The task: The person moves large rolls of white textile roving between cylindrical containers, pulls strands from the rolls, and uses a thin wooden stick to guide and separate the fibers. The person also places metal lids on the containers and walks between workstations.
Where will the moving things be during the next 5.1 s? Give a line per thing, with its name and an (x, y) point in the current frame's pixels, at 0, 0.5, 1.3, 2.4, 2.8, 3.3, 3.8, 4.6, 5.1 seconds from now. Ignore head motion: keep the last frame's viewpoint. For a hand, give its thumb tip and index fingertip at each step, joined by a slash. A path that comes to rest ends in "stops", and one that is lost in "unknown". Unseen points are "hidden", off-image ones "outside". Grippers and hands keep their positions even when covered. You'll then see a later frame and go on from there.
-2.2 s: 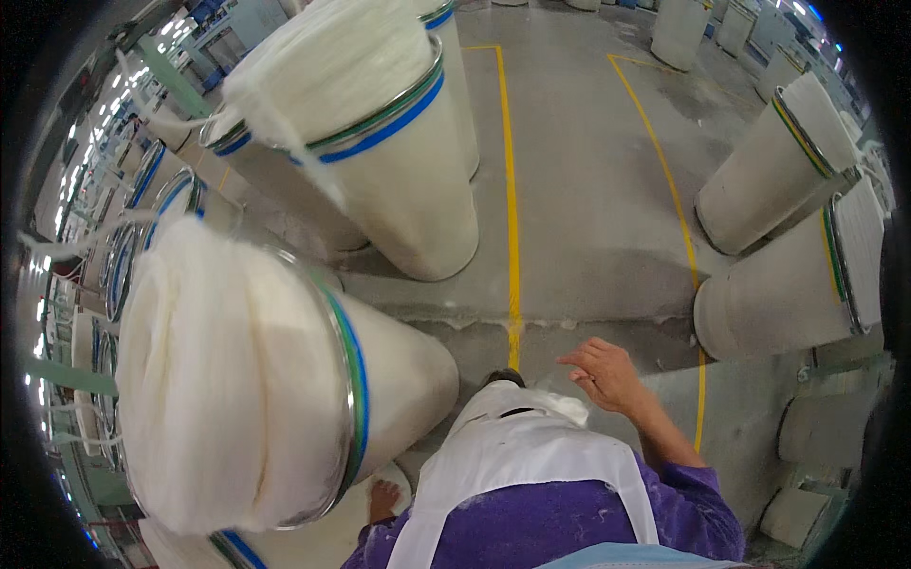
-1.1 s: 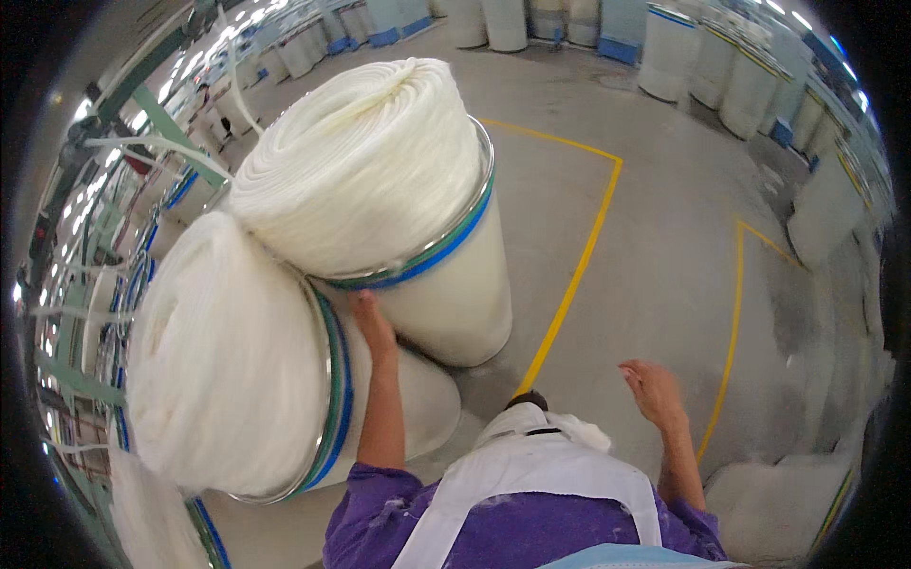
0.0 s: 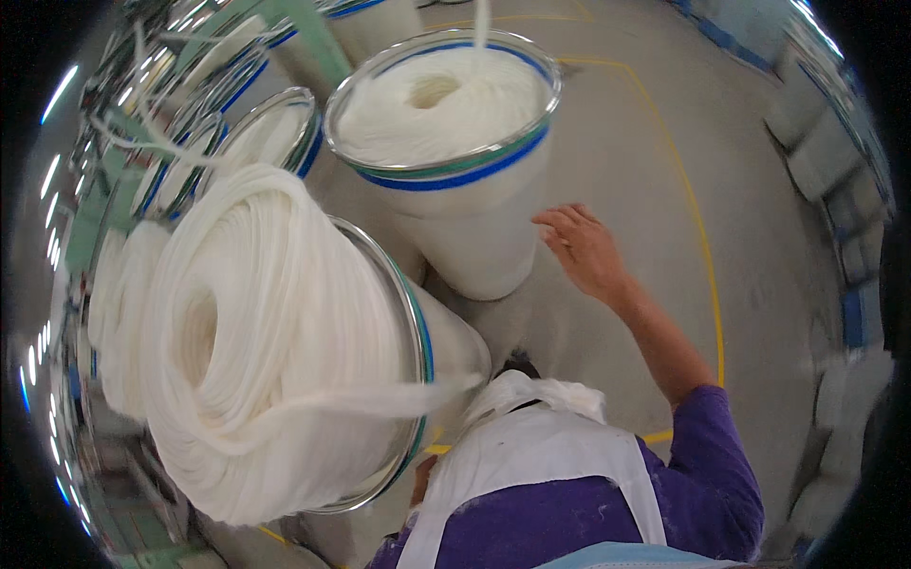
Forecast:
partly filled roving can: (448, 149) (436, 98) (460, 64) (400, 64) stops
partly filled roving can: (278, 149) (278, 149) (278, 149) (278, 149) (259, 163) (263, 163) (265, 150) stops
short white roving tail: hidden hidden hidden hidden hidden hidden (237, 173) (266, 165) (272, 145)
left hand: (430, 462)/(429, 462) (479, 371)/(479, 375) (391, 107)/(375, 119) (361, 189)/(347, 186) (340, 206)/(333, 202) (272, 193)/(260, 201) (250, 186)/(237, 200) (290, 201)/(289, 201) (299, 261)/(291, 280)
right hand: (545, 235)/(539, 222) (470, 184)/(463, 168) (527, 74)/(535, 78) (449, 71)/(444, 82) (279, 167)/(279, 168) (290, 123)/(294, 125) (292, 108)/(298, 117) (305, 84)/(307, 92) (292, 107)/(299, 114)

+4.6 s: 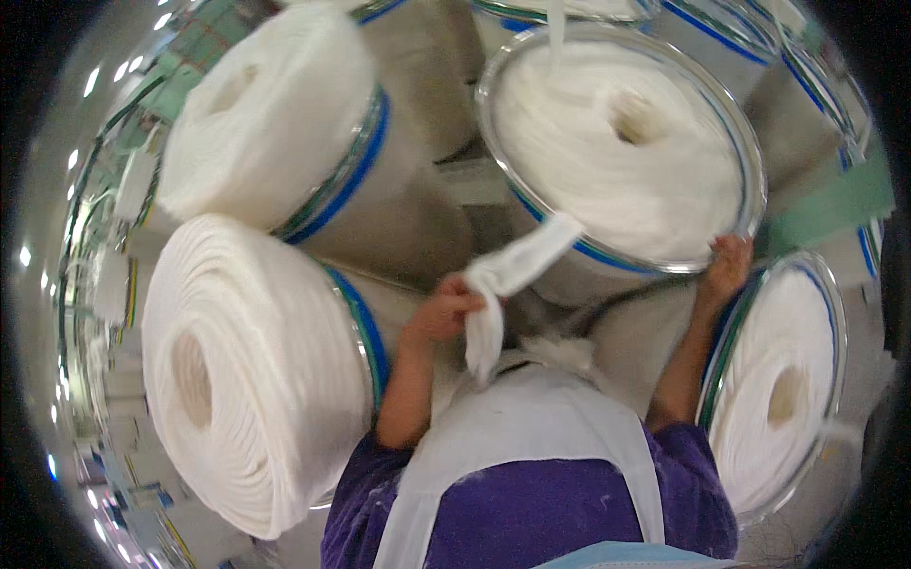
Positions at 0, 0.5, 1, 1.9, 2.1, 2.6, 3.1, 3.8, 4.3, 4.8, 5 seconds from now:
can heaped with white roving: (299, 142) (299, 142) (283, 128) (283, 151) (288, 147) (289, 133) (276, 142) (303, 147) stops
thin wooden stick: hidden hidden hidden hidden hidden (534, 87) hidden hidden hidden (527, 319) (567, 347)
long white roving strand: hidden hidden hidden hidden hidden (378, 63) (361, 32) (360, 316) (361, 347) (342, 277) (374, 281)
short white roving tail: (512, 267) (570, 257) stops
left hand: (480, 301)/(490, 285) (447, 273)/(427, 259) (385, 103)/(373, 99) (399, 147)/(390, 147) (389, 172)/(380, 174) (319, 202)/(320, 205) (340, 212)/(328, 211) (422, 213)/(430, 191) (334, 245)/(361, 207) (505, 327)/(497, 309) (441, 324)/(443, 301)
right hand: (731, 243)/(719, 240) (679, 236)/(670, 244) (684, 238)/(674, 246) (644, 228)/(634, 241) (615, 187)/(601, 207) (445, 3)/(445, 23) (389, 34)/(394, 33) (787, 416)/(816, 353) (654, 343)/(641, 337) (467, 301)/(486, 300) (524, 300)/(518, 310)

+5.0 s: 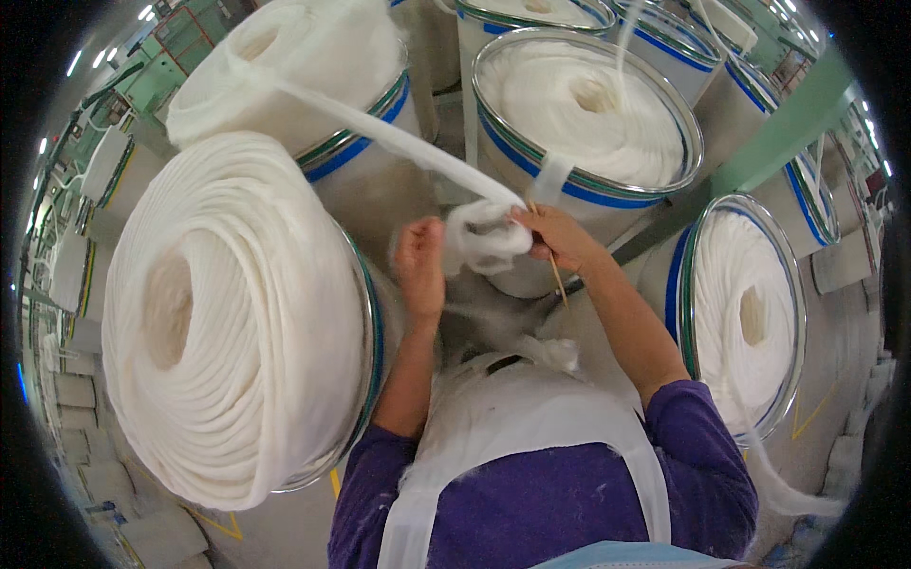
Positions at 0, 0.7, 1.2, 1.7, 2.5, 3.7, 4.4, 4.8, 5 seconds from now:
thin wooden stick: (549, 253) hidden hidden hidden (565, 241) (560, 264) (573, 239) (494, 178) (462, 151)
long white roving strand: (406, 142) (381, 169) (324, 133) (324, 133) (320, 120) (387, 160) (351, 150) (354, 125) (366, 138)
short white roving tail: (549, 179) (549, 179) (556, 189) (536, 219) (541, 209) (536, 185) (546, 195) (545, 226) (547, 214)
left hand: (439, 224)/(435, 215) (492, 249)/(489, 247) (569, 218)/(557, 218) (508, 293)/(513, 299) (413, 165)/(403, 165) (488, 234)/(495, 221) (489, 199)/(486, 175) (521, 215)/(530, 187) (526, 224)/(526, 195)
right hand: (510, 208)/(503, 224) (558, 360)/(558, 364) (574, 384)/(580, 367) (519, 296)/(515, 274) (539, 237)/(533, 255) (515, 234)/(526, 214) (544, 184)/(538, 190) (386, 104)/(391, 154) (371, 113)/(389, 138)

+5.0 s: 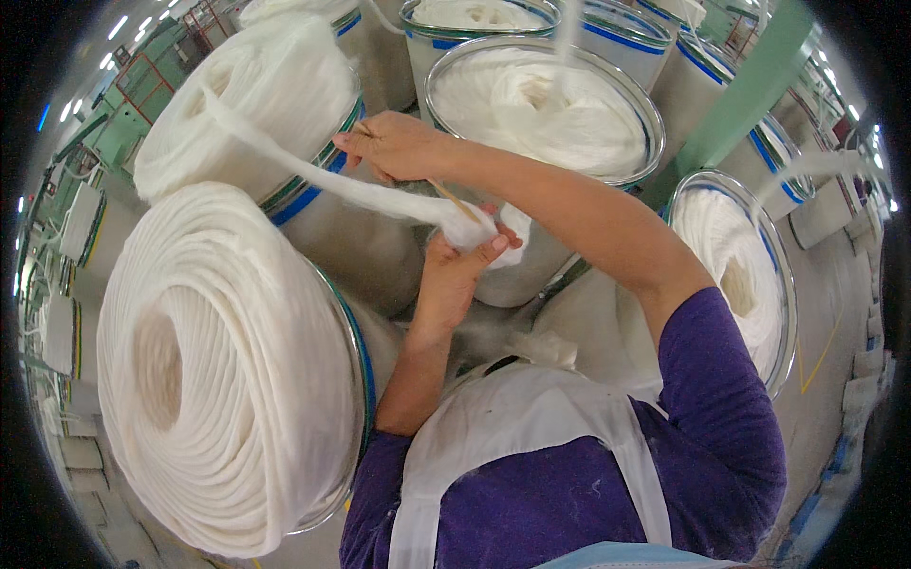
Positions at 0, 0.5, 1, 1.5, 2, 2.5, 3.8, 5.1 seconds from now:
partly filled roving can: (729, 270) (729, 270) (729, 270) (729, 270) (729, 270) (729, 270) (729, 270) (693, 362)
thin wooden stick: (424, 176) (425, 173) (413, 163) (420, 139) (414, 135) (478, 159) (523, 494) (668, 461)
long white roving strand: (327, 178) (334, 183) (330, 166) (328, 154) (322, 140) (380, 222) stops
short white roving tail: (515, 228) (519, 201) (515, 208) (512, 224) (504, 221) (512, 238) stops
short white roving tail: (663, 375) (663, 375) (663, 375) (663, 375) (663, 375) (663, 375) (663, 375) (594, 416)
left hand: (497, 240)/(493, 210) (504, 234)/(504, 222) (494, 223)/(508, 211) (484, 214)/(501, 206) (478, 199)/(504, 210) (463, 294)/(444, 284) (408, 474)/(381, 477) (576, 422)/(576, 414)
right hand: (329, 151)/(350, 173) (420, 202)/(400, 183) (419, 197)/(408, 177) (420, 176)/(416, 162) (401, 155)/(404, 143) (467, 143)/(451, 147) (518, 504)/(510, 483) (663, 459)/(675, 455)

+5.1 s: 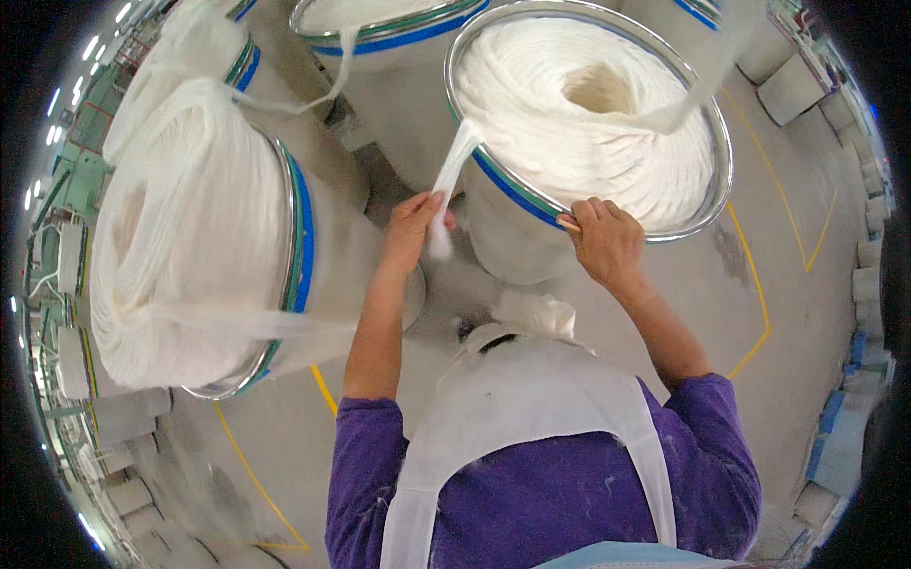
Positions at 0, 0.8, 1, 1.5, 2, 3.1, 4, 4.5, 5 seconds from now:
thin wooden stick: (572, 225) (459, 215) (465, 209) (465, 195) (473, 175) (489, 169) (477, 166) (373, 129) (386, 157)
long white roving strand: (242, 321) (274, 297) (272, 292) (315, 320) (325, 299) (293, 312) (272, 318) (265, 328) (284, 323)
short white roving tail: (450, 178) (442, 242) (432, 244) (410, 206) (417, 186) (435, 159) (423, 196) (480, 209) (487, 208)
left hand: (442, 196)/(452, 198) (403, 331)/(394, 325) (379, 332)/(360, 332) (407, 246)/(423, 250) (472, 250)/(443, 221) (416, 206)/(420, 185) (382, 191)/(369, 171) (448, 204)/(444, 170) (473, 221)/(463, 205)
right hand: (561, 219)/(581, 218) (473, 229)/(480, 219) (473, 232)/(484, 220) (437, 226)/(451, 209) (441, 217)/(443, 189) (449, 204)/(449, 166) (442, 186)/(461, 172) (302, 136)/(331, 175) (404, 189)/(374, 162)

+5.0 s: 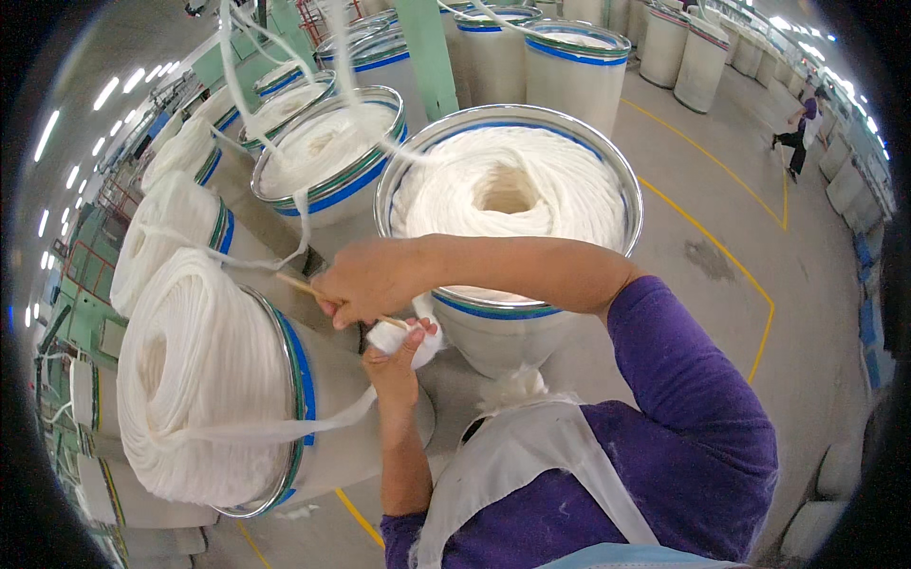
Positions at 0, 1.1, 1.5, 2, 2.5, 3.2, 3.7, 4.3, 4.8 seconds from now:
thin wooden stick: (339, 302) (310, 319) (324, 298) (322, 292) hidden hidden hidden hidden (212, 513)
long white roving strand: (292, 428) (289, 437) (301, 434) (290, 422) (288, 423) (314, 457) (314, 457) hidden hidden
left hand: (420, 333)/(410, 323) (395, 324)/(405, 312) (398, 308)/(402, 311) (396, 300)/(402, 302) (358, 324)/(378, 314) (437, 541)/(432, 535) outside outside (220, 516)/(221, 518)
right hand: (355, 322)/(333, 307) (338, 345)/(326, 330) (335, 326)/(331, 314) (332, 318)/(344, 305) (360, 272)/(361, 279) (387, 480)/(386, 479) outside (273, 528)/(282, 524) (227, 465)/(230, 463)

